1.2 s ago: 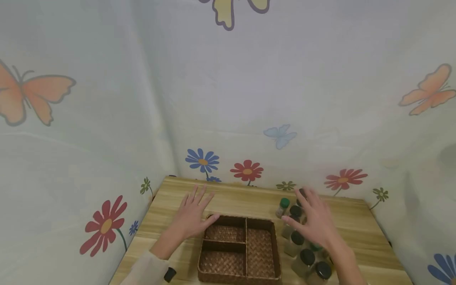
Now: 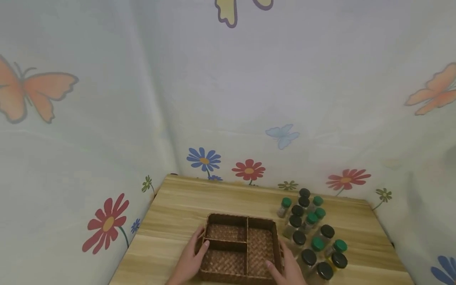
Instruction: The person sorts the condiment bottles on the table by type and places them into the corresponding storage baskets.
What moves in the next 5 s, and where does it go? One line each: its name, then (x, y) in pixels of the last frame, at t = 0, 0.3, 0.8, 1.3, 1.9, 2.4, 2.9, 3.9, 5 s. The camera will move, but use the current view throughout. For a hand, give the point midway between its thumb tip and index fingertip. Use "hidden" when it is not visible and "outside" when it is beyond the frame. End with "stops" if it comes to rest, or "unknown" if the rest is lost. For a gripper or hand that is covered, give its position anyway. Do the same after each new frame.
woven three-compartment basket: (241, 248) (241, 248) (234, 236) (231, 229) stops
left hand: (203, 230) (202, 230) (196, 219) (195, 211) stops
right hand: (267, 244) (270, 244) (264, 234) (261, 226) (261, 226) (260, 226) (260, 226) (260, 239) (278, 199)

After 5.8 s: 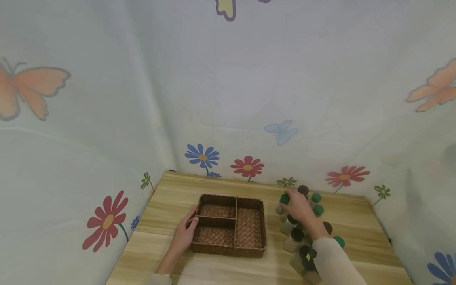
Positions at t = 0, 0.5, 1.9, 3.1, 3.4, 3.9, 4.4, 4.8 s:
small green-capped spice bottle: (283, 203) (283, 203) (279, 198) (246, 207) stops
right hand: (277, 196) (277, 197) (272, 192) (241, 201) stops

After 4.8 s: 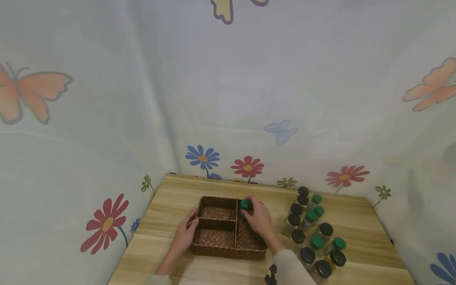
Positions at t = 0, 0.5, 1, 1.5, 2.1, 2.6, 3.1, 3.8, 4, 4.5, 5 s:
right hand: (239, 202) (240, 203) (239, 202) (239, 202) (239, 202) (263, 203) (288, 223) (289, 233) stops

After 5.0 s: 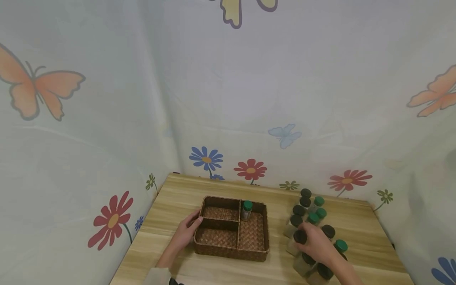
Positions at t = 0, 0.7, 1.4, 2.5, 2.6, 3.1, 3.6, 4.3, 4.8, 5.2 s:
black-capped glass spice jar: (296, 242) (296, 242) (292, 238) (274, 222) (271, 220) (253, 211) (231, 199) (215, 204) (212, 204) (211, 204)
right hand: (289, 234) (289, 235) (284, 231) (267, 215) (265, 213) (248, 204) (227, 194) (211, 199) (206, 198) (206, 199)

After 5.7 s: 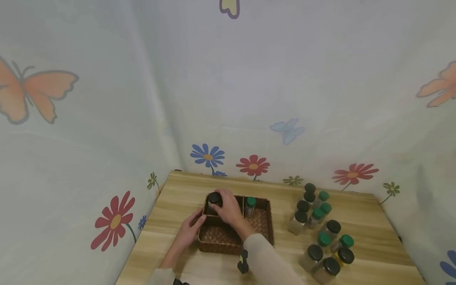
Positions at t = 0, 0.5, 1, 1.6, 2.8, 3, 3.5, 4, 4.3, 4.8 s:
right hand: (209, 196) (209, 196) (209, 196) (214, 192) (293, 199) (295, 202) (298, 206) (297, 208) (298, 209) (294, 214)

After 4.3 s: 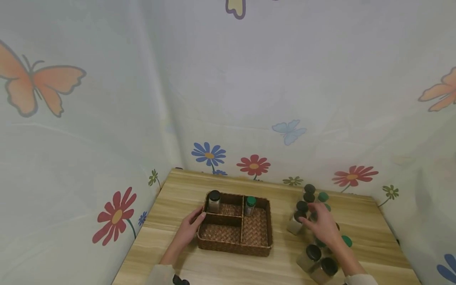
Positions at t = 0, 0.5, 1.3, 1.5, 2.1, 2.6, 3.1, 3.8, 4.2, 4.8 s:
black-capped glass spice jar: (296, 222) (296, 222) (294, 224) (294, 223) (273, 204) (244, 203) (228, 203) (225, 203) stops
right hand: (297, 209) (294, 214) (290, 217) (289, 216) (268, 199) (240, 199) (224, 199) (220, 198) stops

